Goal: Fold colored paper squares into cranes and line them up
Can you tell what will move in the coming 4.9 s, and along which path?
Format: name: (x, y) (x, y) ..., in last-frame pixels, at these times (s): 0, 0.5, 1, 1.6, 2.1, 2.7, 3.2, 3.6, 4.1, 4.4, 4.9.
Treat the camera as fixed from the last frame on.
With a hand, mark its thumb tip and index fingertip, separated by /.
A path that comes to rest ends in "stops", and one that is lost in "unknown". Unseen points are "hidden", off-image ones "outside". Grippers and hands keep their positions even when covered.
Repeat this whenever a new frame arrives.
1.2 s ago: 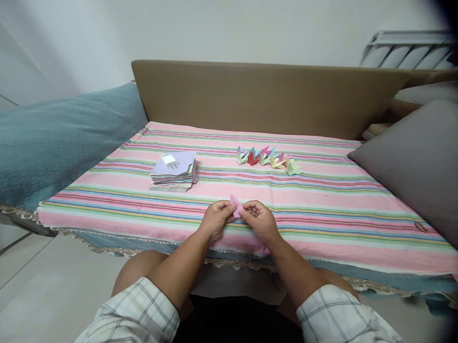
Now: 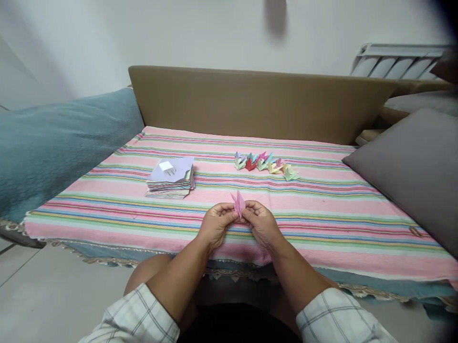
left hand: (240, 213)/(236, 207) (236, 210)/(233, 206) (235, 209)/(232, 208) (233, 209)/(232, 208) (234, 209)/(233, 208) (237, 209)/(235, 203) (234, 206)/(229, 209) stops
right hand: (242, 210)/(243, 205) (237, 210)/(237, 205) (235, 212)/(234, 207) (234, 215)/(233, 212) (235, 216)/(233, 215) (237, 212)/(235, 208) (239, 209)/(238, 212) (237, 211)/(239, 210) (235, 216)/(238, 210) (233, 221)/(240, 211) (234, 220)/(235, 208)

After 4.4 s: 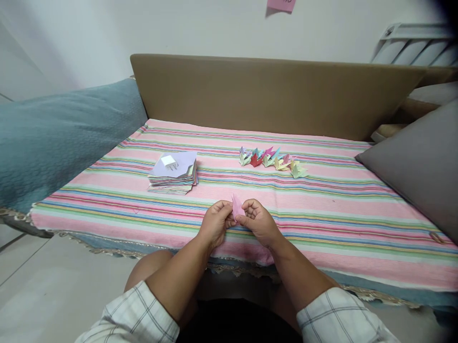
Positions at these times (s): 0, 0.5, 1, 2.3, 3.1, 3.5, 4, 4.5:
left hand: (237, 204)/(233, 209) (236, 205)/(234, 202) (236, 209)/(233, 211) stops
right hand: (236, 219)/(244, 209) (237, 218)/(239, 206) (236, 223)/(235, 214) (235, 226)/(233, 218) (232, 226)/(232, 220) (233, 225)/(234, 218) (232, 222)/(235, 216) (232, 222)/(233, 220)

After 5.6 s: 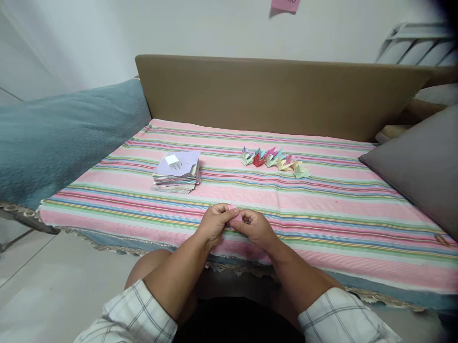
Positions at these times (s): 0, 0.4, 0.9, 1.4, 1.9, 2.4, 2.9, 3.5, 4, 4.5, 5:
pink paper crane: (234, 212) (232, 210) (235, 209) (236, 206) (234, 210) (238, 214) (239, 216) (240, 218) (241, 221) (239, 221) (238, 216)
left hand: (241, 209)/(235, 216) (240, 208)/(235, 212) (239, 205)/(235, 213) (239, 208)/(235, 214) (238, 207)/(235, 210) (241, 212)/(241, 217) (243, 217)/(238, 224) (246, 220)/(240, 226) (246, 223)/(241, 228) (246, 224)/(243, 225) (243, 216)/(241, 219)
right hand: (232, 223)/(233, 223) (232, 221)/(235, 228) (234, 217)/(236, 223) (237, 216)/(237, 216) (241, 212)/(241, 213) (244, 212)/(244, 206) (246, 216)/(242, 202) (245, 216)/(242, 204) (246, 219)/(249, 216) (245, 219)/(245, 219) (245, 216)/(244, 217)

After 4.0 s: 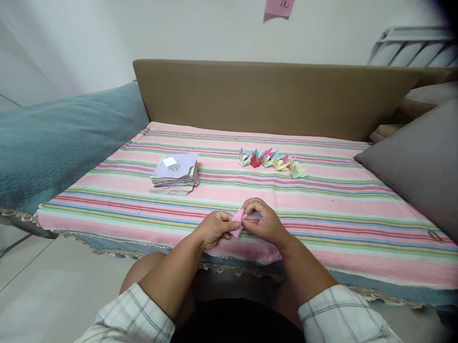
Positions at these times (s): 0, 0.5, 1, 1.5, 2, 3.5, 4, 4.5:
pink paper crane: (238, 221) (236, 222) (235, 217) (233, 213) (233, 213) (231, 214) (232, 219) (240, 209)
left hand: (243, 223)/(239, 229) (243, 224)/(241, 225) (241, 216)/(238, 220) (239, 212)/(234, 218) (239, 212)/(236, 218) (230, 201)/(231, 209) (232, 201)/(232, 211) (243, 214)/(235, 220)
right hand: (244, 220)/(247, 216) (243, 219)/(242, 219) (242, 216)/(241, 217) (242, 216)/(236, 215) (241, 216)/(241, 209) (231, 220)/(236, 225) (232, 218)/(236, 227) (241, 208)/(239, 211)

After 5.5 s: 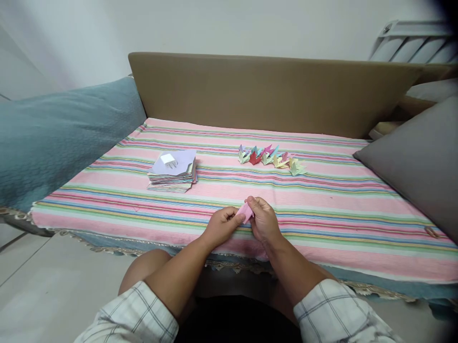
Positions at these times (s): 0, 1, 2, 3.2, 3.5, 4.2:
pink paper crane: (245, 212) (240, 205) (235, 206) (237, 204) stops
left hand: (247, 216)/(242, 223) (237, 205)/(227, 206) (234, 205)/(236, 205) (230, 204)/(235, 212) (237, 205)/(237, 202) (238, 200)/(238, 210)
right hand: (249, 197)/(248, 205) (245, 202)/(244, 204) (238, 207)/(239, 210) (243, 201)/(239, 201) (241, 203)/(237, 201) (241, 202)/(237, 205)

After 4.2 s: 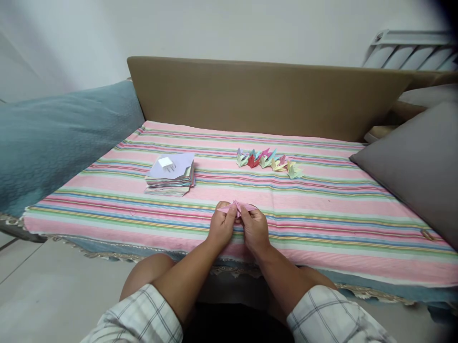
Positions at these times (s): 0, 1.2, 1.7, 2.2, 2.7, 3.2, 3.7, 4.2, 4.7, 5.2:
left hand: (236, 205)/(237, 215) (238, 204)/(240, 217) (236, 200)/(238, 214) (231, 197)/(239, 213) (237, 201)/(241, 214) (237, 201)/(241, 212) (232, 196)/(240, 211) (232, 195)/(239, 209) (224, 195)/(231, 204) (225, 194)/(228, 206)
right hand: (240, 207)/(236, 209) (243, 202)/(241, 212) (244, 201)/(240, 214) (248, 199)/(244, 219) (244, 200)/(241, 214) (244, 201)/(241, 214) (248, 199)/(245, 217) (247, 199)/(245, 216) (258, 196)/(247, 206) (258, 194)/(255, 206)

